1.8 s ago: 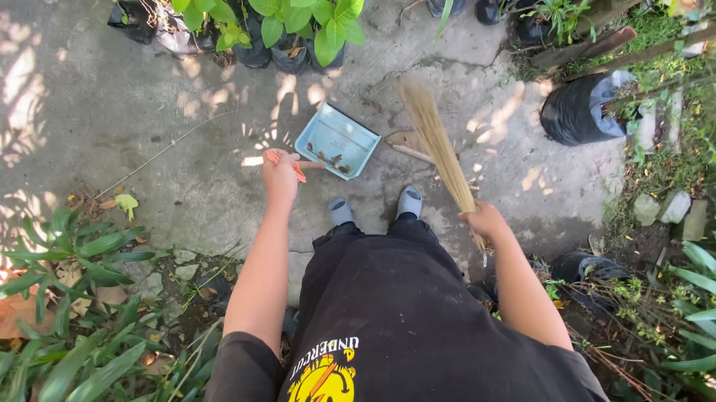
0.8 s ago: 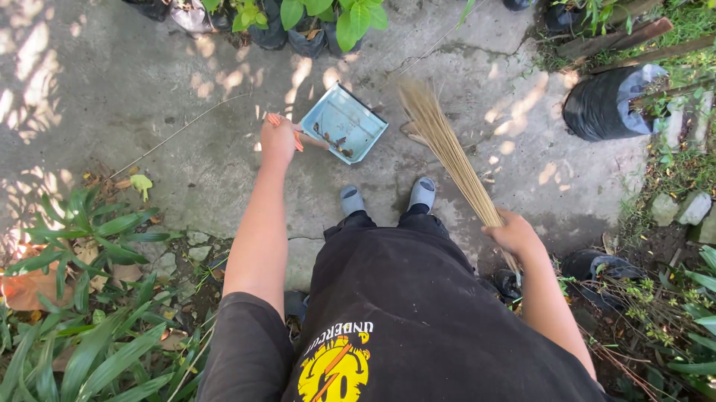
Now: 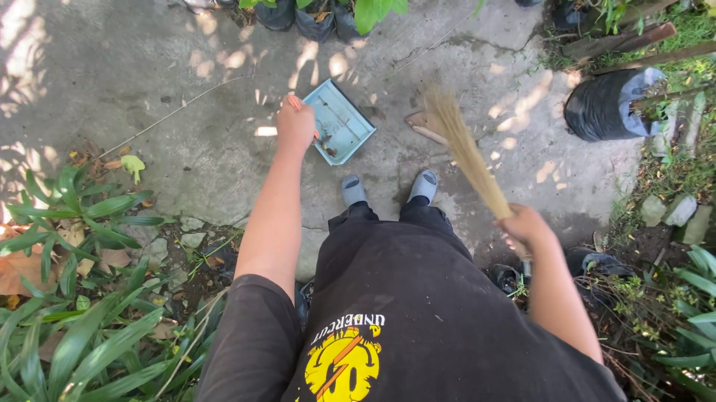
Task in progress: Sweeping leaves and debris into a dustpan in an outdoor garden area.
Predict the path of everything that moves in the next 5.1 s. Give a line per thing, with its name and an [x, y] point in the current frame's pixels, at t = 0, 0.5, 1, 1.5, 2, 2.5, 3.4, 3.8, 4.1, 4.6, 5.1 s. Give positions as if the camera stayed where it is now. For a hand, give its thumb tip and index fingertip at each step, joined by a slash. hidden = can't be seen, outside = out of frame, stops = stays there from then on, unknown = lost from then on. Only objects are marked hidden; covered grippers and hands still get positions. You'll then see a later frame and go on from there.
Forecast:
light blue dustpan with long orange handle: [337, 123] [333, 119] [332, 121] [333, 124] [333, 128] [339, 139] [342, 133] [319, 134] [312, 132] [309, 130] [303, 125]
straw stick broom: [470, 160] [475, 181] [475, 169] [465, 167] [432, 166] [432, 153] [452, 145] [438, 144] [428, 166] [417, 168] [401, 142]
left hand: [304, 105]/[303, 105] [298, 115]/[296, 113] [284, 113]/[284, 114] [294, 102]/[292, 102] [286, 110]/[286, 111] [282, 133]/[280, 132] [280, 116]/[274, 117] [295, 107]/[291, 108] [292, 104]/[288, 108] [286, 111]/[286, 114] [274, 109]/[278, 112]
right hand: [495, 225]/[499, 210] [502, 252]/[503, 236] [496, 236]/[503, 220] [484, 232]/[491, 216] [470, 229]/[473, 207] [466, 205]/[469, 188] [492, 198]/[491, 175] [469, 201]/[473, 180] [468, 228]/[471, 208] [444, 230]/[449, 209] [433, 212]/[434, 194]

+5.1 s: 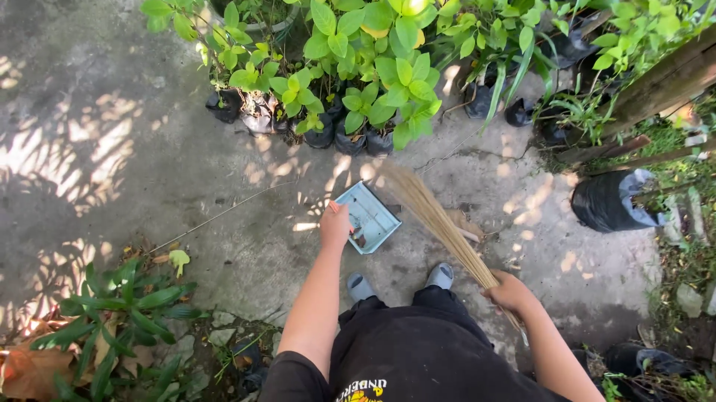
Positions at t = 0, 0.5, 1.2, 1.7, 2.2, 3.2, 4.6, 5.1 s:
light blue dustpan with long orange handle: [365, 219] [371, 216] [416, 181] [451, 160] [454, 143] [458, 138] [410, 168] [378, 179]
straw stick broom: [445, 232] [456, 237] [506, 180] [519, 156] [474, 105] [506, 153] [492, 177] [486, 188]
left hand: [343, 207]/[343, 209] [343, 210]/[344, 213] [344, 223]/[341, 216] [407, 192]/[405, 187] [433, 175]/[436, 179] [439, 159]/[439, 163] [352, 189]/[355, 191] [346, 171]/[346, 176]
right hand: [484, 295]/[480, 278] [488, 298]/[489, 279] [525, 228]/[524, 223] [553, 200]/[553, 179] [484, 137]/[484, 136] [551, 183]/[542, 171] [517, 221]/[524, 205] [524, 243]/[530, 222]

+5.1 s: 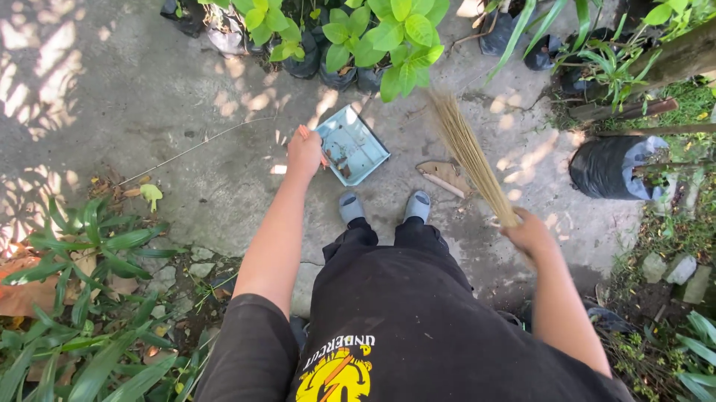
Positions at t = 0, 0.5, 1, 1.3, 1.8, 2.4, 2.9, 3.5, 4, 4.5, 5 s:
light blue dustpan with long orange handle: [350, 146] [355, 147] [405, 151] [458, 183] [477, 210] [497, 193] [479, 205] [462, 194] [466, 162] [472, 192] [504, 222]
straw stick broom: [474, 163] [463, 174] [517, 216] [561, 277] [569, 310] [536, 314] [501, 311] [475, 272] [491, 256] [473, 267] [476, 302]
left hand: [313, 134]/[313, 139] [318, 131]/[320, 136] [331, 168]/[333, 164] [393, 178]/[397, 178] [447, 182]/[445, 183] [437, 161]/[442, 157] [434, 165]/[435, 165] [410, 144]/[415, 139] [403, 138]/[410, 134] [423, 128]/[427, 126] [494, 128]/[502, 128]
right hand: [501, 231]/[513, 207] [486, 245]/[497, 221] [519, 308]/[524, 296] [541, 329]/[551, 328] [551, 386]/[551, 379] [504, 355]/[503, 357] [458, 342]/[456, 347] [446, 323]/[456, 320] [459, 305]/[465, 305] [435, 317]/[433, 315] [434, 338]/[427, 334]

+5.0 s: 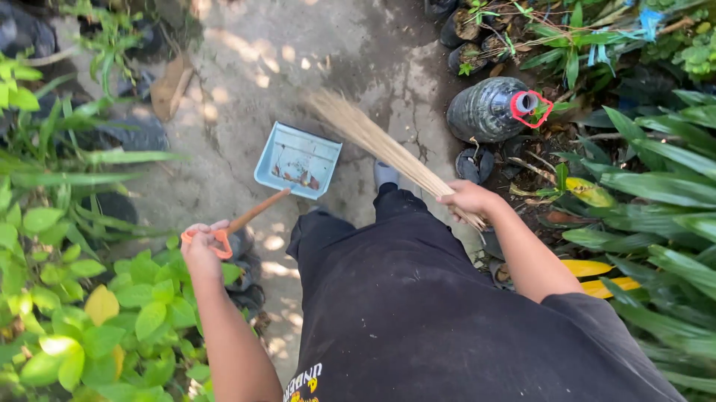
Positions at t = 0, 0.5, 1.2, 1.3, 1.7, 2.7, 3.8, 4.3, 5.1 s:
light blue dustpan with long orange handle: [296, 162] [259, 169] [277, 187] [289, 191] [294, 183] [252, 108] [345, 182] [365, 235] [387, 267]
straw stick broom: [392, 154] [331, 190] [338, 227] [359, 246] [351, 246] [355, 223] [367, 272] [390, 275] [403, 314]
left hand: [206, 239]/[204, 231] [151, 206]/[155, 199] [166, 192]/[169, 183] [166, 193]/[169, 186] [135, 177]/[141, 168] [140, 82]/[146, 73] [237, 145]/[246, 138] [299, 203]/[306, 200] [335, 215]/[342, 215]
right hand: [437, 199]/[438, 198] [349, 241]/[353, 242] [335, 277]/[336, 280] [350, 302]/[351, 303] [335, 312]/[340, 309] [314, 247]/[313, 248] [327, 308]/[324, 305] [359, 296]/[356, 292] [354, 344]/[361, 342]

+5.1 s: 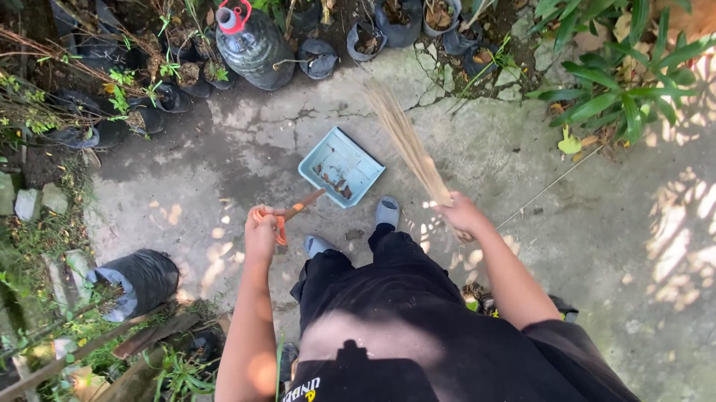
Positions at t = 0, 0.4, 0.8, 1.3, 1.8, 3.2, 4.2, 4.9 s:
light blue dustpan with long orange handle: [339, 169] [348, 167] [348, 167] [346, 169] [347, 172] [271, 179] [304, 188] [344, 211]
straw stick broom: [412, 151] [447, 163] [466, 146] [455, 147] [463, 163] [377, 203] [388, 208] [436, 190]
left hand: [271, 220]/[272, 212] [282, 190]/[288, 195] [291, 183]/[297, 187] [280, 198]/[288, 202] [280, 199]/[286, 203] [235, 185]/[244, 194] [235, 219]/[238, 220] [297, 262]/[303, 258]
right hand: [435, 209]/[443, 199] [467, 226]/[481, 212] [489, 218]/[496, 199] [480, 217]/[488, 197] [500, 235]/[505, 209] [423, 270]/[423, 239] [442, 280]/[437, 252] [519, 223]/[499, 199]

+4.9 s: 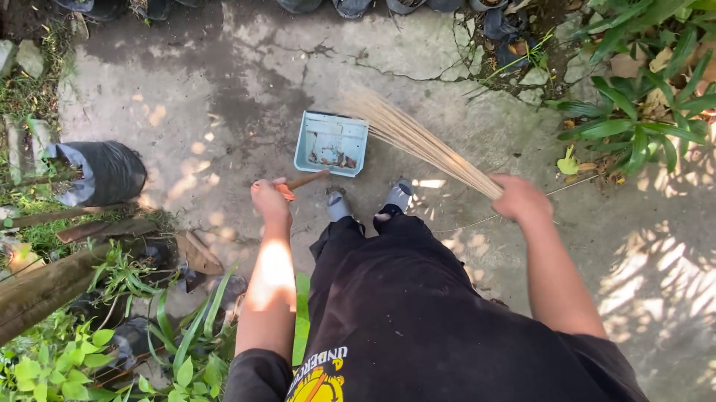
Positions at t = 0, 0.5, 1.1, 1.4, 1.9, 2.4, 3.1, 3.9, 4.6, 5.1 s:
light blue dustpan with long orange handle: [331, 145] [321, 149] [336, 150] [399, 159] [550, 185] [567, 198] [564, 182] [609, 229] [614, 241] [683, 256]
straw stick broom: [430, 150] [413, 164] [446, 194] [525, 217] [620, 272] [617, 267] [620, 283] [701, 288] [695, 270] outside
left hand: [267, 181]/[275, 179] [271, 169]/[273, 167] [278, 191]/[274, 188] [334, 191]/[332, 182] [464, 189]/[464, 182] [518, 188]/[522, 183] [524, 188]/[524, 183] [546, 248]/[547, 240] [562, 262]/[562, 262] [629, 307]/[627, 304]
right hand: [500, 203]/[488, 175] [477, 227]/[471, 201] [471, 287]/[480, 258] [510, 305]/[531, 286] [597, 350]/[612, 337] [604, 336]/[608, 326] [646, 381]/[653, 355] outside outside outside

